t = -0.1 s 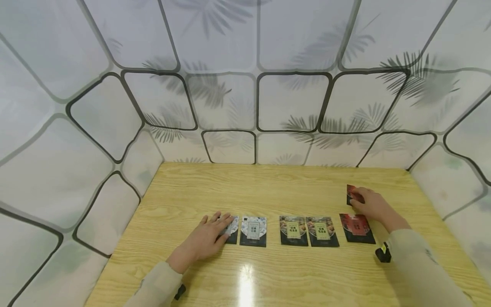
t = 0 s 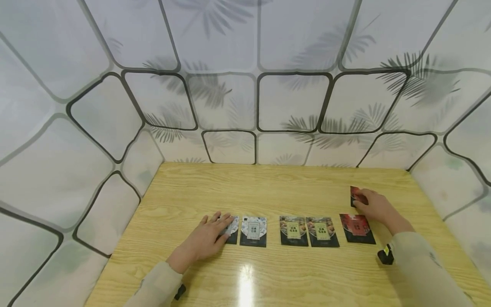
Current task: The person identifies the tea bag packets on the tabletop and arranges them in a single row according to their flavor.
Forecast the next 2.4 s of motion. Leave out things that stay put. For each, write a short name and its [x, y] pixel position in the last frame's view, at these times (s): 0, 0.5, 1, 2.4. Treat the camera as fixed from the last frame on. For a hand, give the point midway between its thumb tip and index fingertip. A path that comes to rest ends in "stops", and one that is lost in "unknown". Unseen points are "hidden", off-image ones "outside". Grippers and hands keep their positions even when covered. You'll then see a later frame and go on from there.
red and black tea bag packet: [357, 197] [372, 203] [376, 212] [381, 228]
right hand: [355, 197] [368, 204] [373, 212] [375, 227]

